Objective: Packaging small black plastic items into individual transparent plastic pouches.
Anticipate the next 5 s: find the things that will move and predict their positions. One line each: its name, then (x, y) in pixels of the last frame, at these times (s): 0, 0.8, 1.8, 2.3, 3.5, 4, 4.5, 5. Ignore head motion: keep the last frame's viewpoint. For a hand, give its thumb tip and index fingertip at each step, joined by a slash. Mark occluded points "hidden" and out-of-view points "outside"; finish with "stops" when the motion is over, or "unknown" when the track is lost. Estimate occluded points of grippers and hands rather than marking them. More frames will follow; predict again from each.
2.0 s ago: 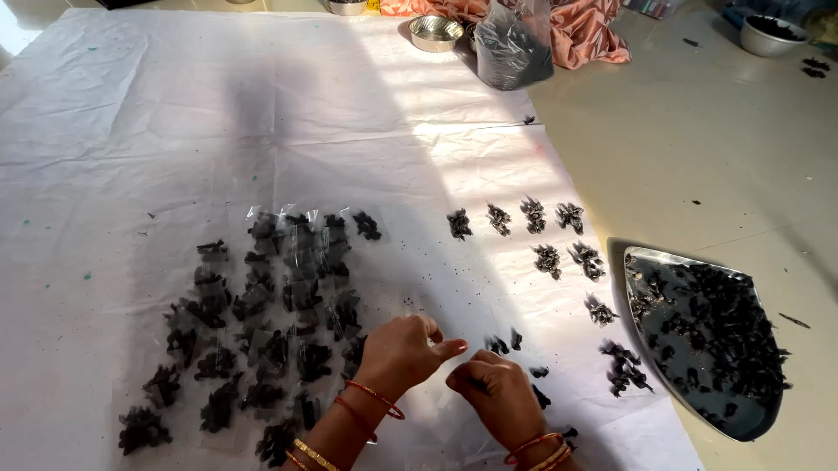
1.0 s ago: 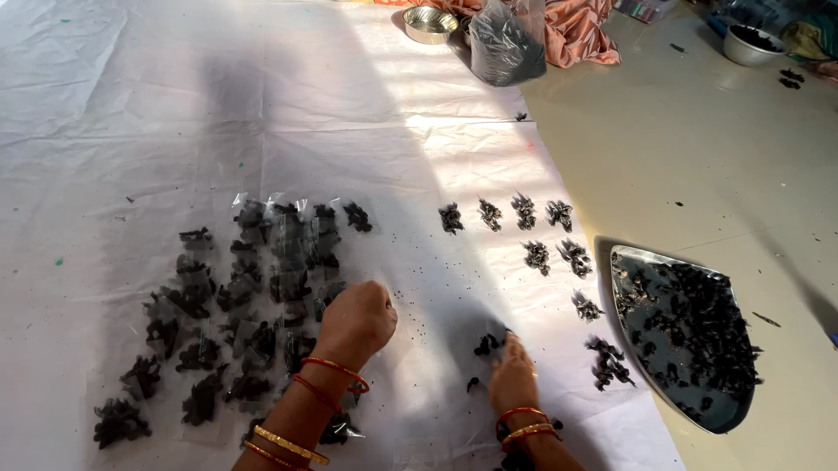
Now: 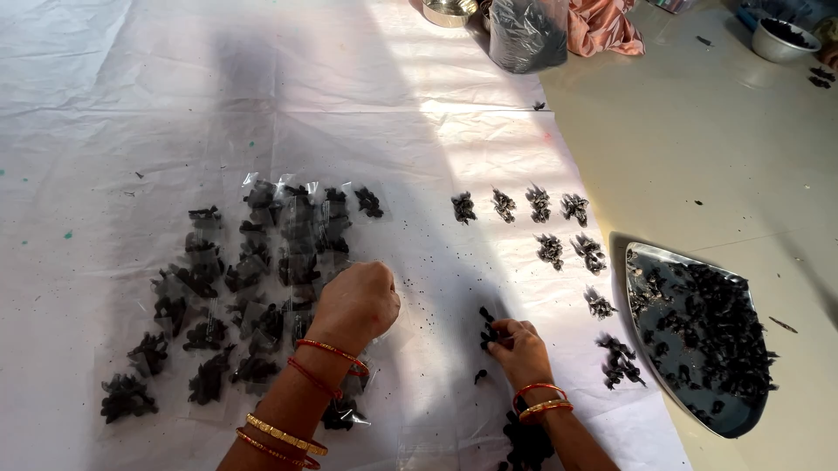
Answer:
bunch of small black plastic pieces: (492, 334) (424, 334) (424, 334) (424, 334) (424, 334) (424, 334) (429, 336) (434, 341)
left hand: (391, 295)/(378, 305) (391, 300)/(377, 310) (381, 298)/(370, 312) (382, 297)/(367, 315) (386, 299)/(372, 311) (387, 298)/(372, 310) (386, 303)/(374, 312) (409, 320)/(398, 326)
right hand: (491, 344)/(492, 326) (538, 377)/(546, 373) (477, 341)/(483, 332) (500, 315)/(501, 310) (529, 388)/(537, 378) (509, 370)/(512, 359) (444, 337)/(449, 326) (435, 355)/(431, 335)

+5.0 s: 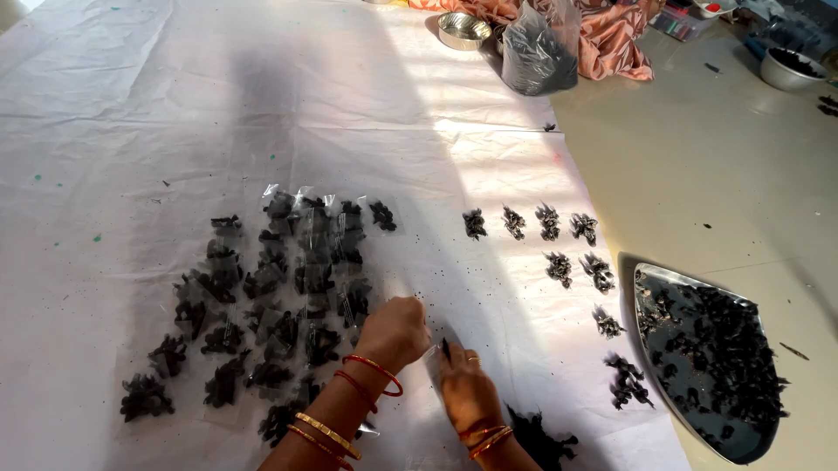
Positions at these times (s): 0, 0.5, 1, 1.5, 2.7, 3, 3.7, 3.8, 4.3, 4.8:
small transparent plastic pouch: hidden (445, 382) (450, 382) (446, 364) (444, 383) (442, 390) (185, 404) (186, 422) stops
small transparent plastic pouch: hidden hidden hidden hidden hidden hidden hidden hidden (452, 385) (471, 369)
bunch of small black plastic pieces: (445, 351) (469, 357) (469, 359) (448, 368) (444, 389) (440, 397) hidden hidden hidden hidden
left hand: (421, 329)/(411, 334) (454, 353)/(448, 371) (457, 351)/(458, 369) (442, 335)/(441, 346) (447, 351)/(445, 364) (453, 354)/(453, 363) (163, 371)/(165, 386) (148, 389)/(153, 403) (322, 312)/(326, 318) (465, 367)/(458, 376)
right hand: (445, 366)/(441, 346) (468, 364)/(464, 354) (467, 365)/(463, 351) (507, 332)/(504, 324) (473, 357)/(479, 356) (469, 391)/(449, 380) outside/(446, 419) outside/(451, 420) (469, 374)/(471, 372) (477, 359)/(488, 359)

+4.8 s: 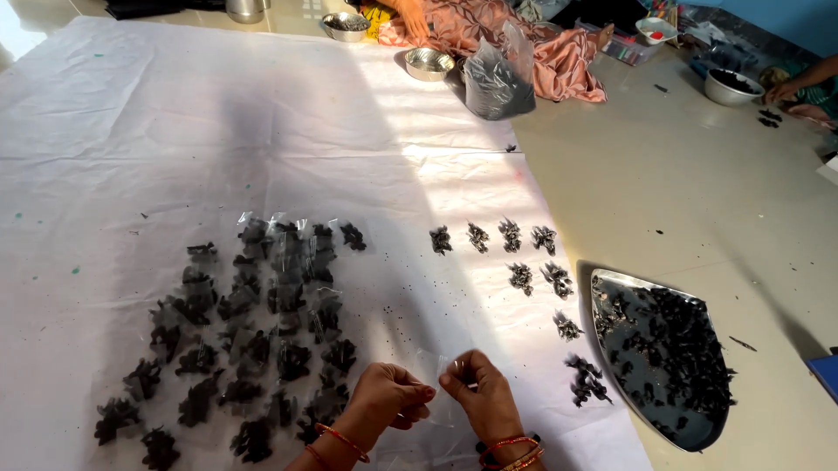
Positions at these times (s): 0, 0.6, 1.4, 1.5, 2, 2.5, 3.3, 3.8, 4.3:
small transparent plastic pouch: (436, 386) (396, 361) hidden hidden hidden hidden hidden hidden hidden
bunch of small black plastic pieces: hidden hidden (462, 383) (462, 383) (462, 383) (455, 367) (442, 367) (443, 358) (435, 357)
left hand: (430, 384)/(423, 394) (439, 386)/(405, 388) (392, 405)/(387, 412) (385, 411)/(384, 420) (383, 417)/(382, 422) (371, 441)/(380, 443) (376, 462)/(374, 467) (373, 462)/(373, 468) (378, 467)/outside
right hand: (442, 376)/(453, 376) (411, 413)/(418, 406) (506, 386)/(505, 376) (517, 387)/(510, 379) (492, 376)/(485, 373) (460, 367)/(459, 356) (461, 395)/(467, 386) (451, 358)/(457, 360) (405, 397)/(370, 375)

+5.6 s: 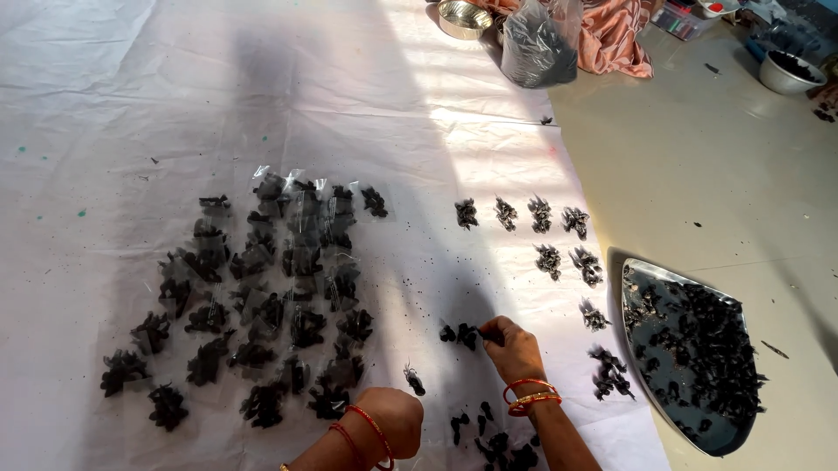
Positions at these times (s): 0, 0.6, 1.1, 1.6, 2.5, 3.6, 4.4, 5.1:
bunch of small black plastic pieces: (467, 335) (464, 333) (469, 335) (470, 336) (479, 336) (477, 333) (456, 350) (432, 369)
left hand: (390, 439)/(386, 445) (398, 437)/(393, 443) (387, 442)/(385, 446) (391, 442)/(390, 447) (389, 419)/(389, 426) (391, 394)/(393, 399) (410, 367)/(405, 376) (418, 362)/(416, 377)
right hand: (486, 341)/(483, 331) (453, 364)/(454, 355) (501, 341)/(504, 333) (476, 348)/(475, 342) (489, 340)/(488, 332) (499, 322)/(500, 322) (465, 345)/(458, 330) (430, 368)/(424, 357)

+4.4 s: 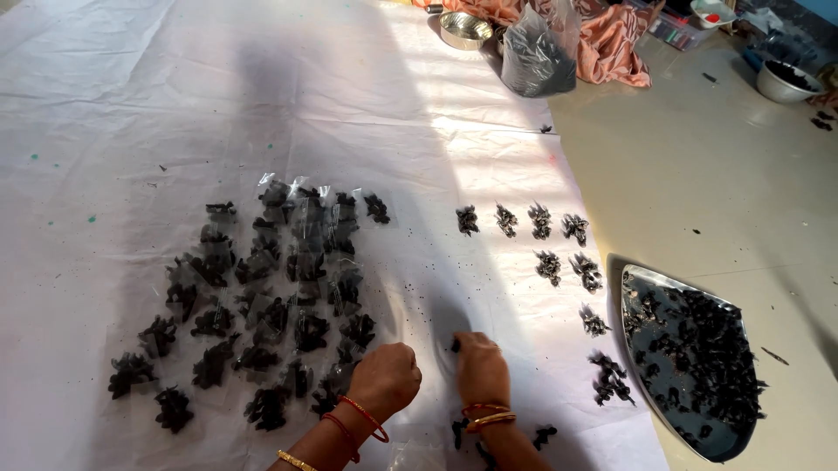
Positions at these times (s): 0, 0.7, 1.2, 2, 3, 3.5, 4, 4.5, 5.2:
small transparent plastic pouch: hidden (420, 395) (421, 396) (431, 375) (430, 386) (405, 344) (106, 406) (94, 415) (94, 415)
small transparent plastic pouch: hidden hidden hidden hidden hidden hidden (408, 424) (444, 407) (457, 368)
bunch of small black plastic pieces: (457, 354) (433, 373) (437, 369) (432, 378) (430, 388) (408, 346) hidden hidden hidden
left hand: (412, 371)/(407, 380) (419, 366)/(417, 381) (422, 365)/(420, 384) (420, 347)/(418, 359) (419, 356)/(417, 373) (388, 324)/(386, 336) (78, 383)/(89, 395) (378, 323)/(358, 346) (456, 365)/(443, 378)
right hand: (466, 350)/(460, 334) (432, 371)/(425, 361) (432, 375)/(433, 371) (458, 446)/(455, 425) (462, 354)/(458, 350) (467, 336)/(460, 338) outside/(410, 418) (449, 377)/(450, 375) (469, 351)/(478, 349)

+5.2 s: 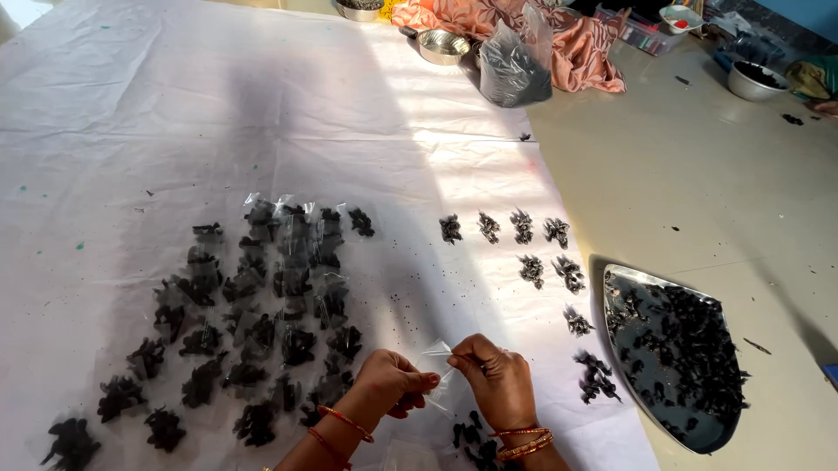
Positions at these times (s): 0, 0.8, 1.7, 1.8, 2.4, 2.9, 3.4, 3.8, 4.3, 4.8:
small transparent plastic pouch: (439, 377) (388, 330) (400, 368) (401, 368) (400, 367) (401, 368) (401, 372) (399, 368) (400, 368) (398, 359)
bunch of small black plastic pieces: (467, 432) (467, 432) (467, 432) (467, 432) (455, 371) (486, 357) (487, 364) (487, 364) (481, 364) (411, 373)
left hand: (438, 374)/(427, 387) (403, 360)/(395, 375) (378, 395)/(383, 392) (377, 398)/(382, 396) (377, 401)/(380, 401) (381, 397)/(384, 396) (376, 395)/(377, 401) (373, 395)/(382, 394) (378, 396)/(382, 396) (384, 398)/(384, 397)
right hand: (449, 359)/(458, 357) (464, 389)/(457, 386) (504, 399)/(510, 387) (492, 404)/(502, 386) (459, 386)/(454, 367) (483, 365)/(483, 352) (469, 420)/(475, 409) (499, 465)/(509, 447) (479, 381)/(490, 377) (411, 389)/(410, 365)

